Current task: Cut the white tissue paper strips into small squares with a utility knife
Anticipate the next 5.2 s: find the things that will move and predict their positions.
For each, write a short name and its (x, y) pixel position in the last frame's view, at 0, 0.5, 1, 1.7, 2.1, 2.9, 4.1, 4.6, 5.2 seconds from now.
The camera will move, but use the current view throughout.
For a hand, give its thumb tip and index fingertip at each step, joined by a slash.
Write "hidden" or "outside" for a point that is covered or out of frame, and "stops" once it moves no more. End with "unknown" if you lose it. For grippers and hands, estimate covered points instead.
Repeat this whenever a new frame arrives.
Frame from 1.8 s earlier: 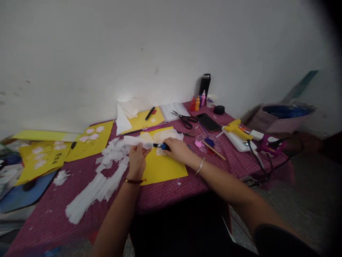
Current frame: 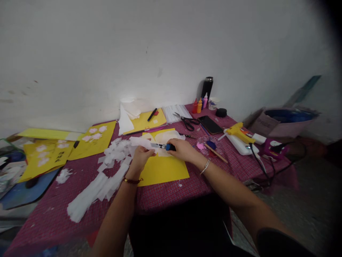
blue and black utility knife: (168, 147) (168, 147) (169, 149) (176, 157) (176, 157) (176, 157) (166, 148) stops
folded white tissue strip: (143, 143) (143, 144) (145, 143) (164, 149) (169, 153) (159, 148) (137, 144) stops
left hand: (157, 150)/(154, 141) (156, 146)/(154, 150) (151, 144)/(149, 149) (168, 161)/(168, 164) (171, 167)/(173, 166) (158, 149)/(157, 154) (136, 142)/(134, 144) (136, 142)/(135, 144) (140, 143)/(138, 145)
right hand: (169, 152)/(167, 147) (169, 151)/(168, 147) (171, 152)/(169, 147) (167, 141)/(166, 149) (164, 149)/(166, 150) (165, 151)/(166, 148) (170, 151)/(167, 146) stops

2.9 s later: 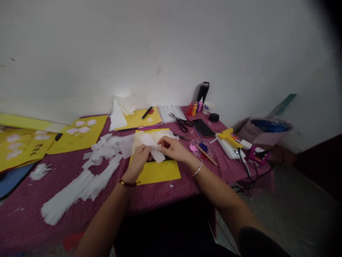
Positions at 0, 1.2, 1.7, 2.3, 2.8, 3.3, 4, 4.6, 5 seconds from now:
blue and black utility knife: (167, 158) (161, 147) (161, 148) (161, 149) (162, 148) (162, 146) (165, 145) stops
folded white tissue strip: (153, 147) (131, 142) (131, 142) (133, 143) (135, 142) (138, 140) (140, 143) stops
left hand: (152, 148)/(150, 153) (129, 139)/(127, 141) (130, 139)/(128, 141) (133, 140)/(131, 142) (136, 142)/(131, 144) (143, 143)/(139, 145) (144, 142)/(141, 146) (148, 146)/(145, 147) (147, 144)/(145, 148)

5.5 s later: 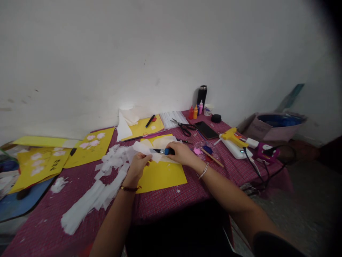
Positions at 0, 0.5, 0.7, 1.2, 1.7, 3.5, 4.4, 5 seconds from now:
folded white tissue strip: (147, 151) (150, 151) (152, 152) (151, 152) (152, 152) (151, 154) stops
left hand: (153, 155)/(151, 158) (158, 160)/(157, 157) (160, 160)/(160, 152) (154, 151)/(158, 150) (149, 148)/(154, 149) (153, 157)/(150, 161) (154, 153)/(156, 152) (152, 150)/(154, 150)

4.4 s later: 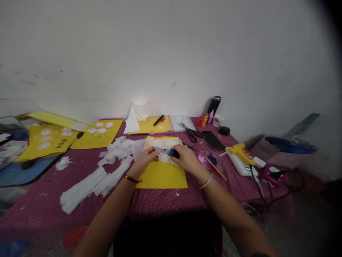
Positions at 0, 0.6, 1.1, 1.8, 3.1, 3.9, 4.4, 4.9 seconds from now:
blue and black utility knife: (171, 153) (170, 154) (170, 153) (173, 152) (178, 147) (178, 149) (179, 145) (178, 146)
folded white tissue strip: (159, 152) (158, 153) (159, 152) (160, 154) (164, 164) (160, 163) (126, 133) (113, 173)
left hand: (161, 152)/(162, 151) (159, 148)/(160, 148) (157, 149)/(158, 150) (160, 155)/(159, 147) (163, 165)/(166, 158) (164, 158)/(159, 159) (131, 135)/(128, 138) (122, 169)/(116, 171)
right hand: (172, 157)/(171, 152) (171, 158)/(171, 154) (172, 157)/(171, 153) (173, 157)/(173, 153) (179, 153)/(177, 149) stops

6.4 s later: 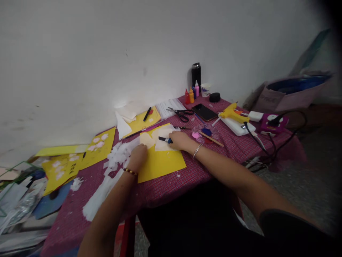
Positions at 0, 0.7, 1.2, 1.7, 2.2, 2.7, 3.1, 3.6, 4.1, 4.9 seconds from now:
wide white tissue sheet: (141, 142) (151, 167) (153, 174) (155, 177) (154, 181) (158, 172) (150, 141) (155, 147) (151, 146) (153, 148)
left hand: (146, 151)/(147, 153) (153, 180)/(155, 183) (157, 206)/(157, 198) (147, 198)/(151, 191) (136, 177)/(141, 184) (149, 152)/(150, 158) (137, 142)/(145, 139) (135, 146)/(147, 151) (146, 148)/(149, 147) (140, 149)/(140, 147)
right hand: (171, 143)/(171, 139) (168, 169)/(151, 163) (171, 175)/(166, 178) (174, 176)/(165, 176) (166, 172)/(171, 172) (162, 164)/(161, 164) (155, 136)/(157, 136) (159, 142)/(159, 140) (158, 130)/(156, 140) (160, 139)/(160, 138)

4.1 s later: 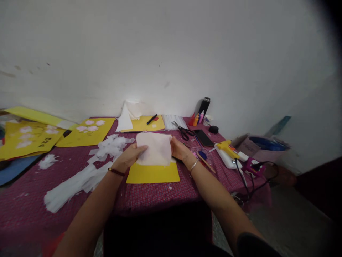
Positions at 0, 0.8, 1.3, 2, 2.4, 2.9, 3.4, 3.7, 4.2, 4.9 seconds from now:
blue and black utility knife: (174, 155) (174, 155) (174, 155) (174, 155) (174, 155) (174, 155) (172, 152) (173, 137) (156, 146) (157, 145)
wide white tissue sheet: (154, 148) (154, 152) (154, 151) (150, 143) (150, 145) (137, 142) (127, 138) (127, 137) (123, 140) (127, 138)
left hand: (150, 148)/(151, 149) (143, 147)/(143, 145) (139, 147)/(139, 148) (130, 133)/(142, 134) (147, 142)/(152, 142) (138, 143)/(134, 143) (119, 135)/(121, 133) (127, 139)/(122, 139) (126, 138)/(121, 141) (131, 139)/(127, 139)
right hand: (169, 136)/(161, 144) (166, 145)/(165, 144) (168, 148)/(168, 148) (167, 149)/(161, 146) (166, 150)/(158, 148) (173, 145)/(167, 142) (178, 158)/(174, 149) (175, 144)/(174, 134) (161, 151)/(158, 146) (162, 150)/(160, 145)

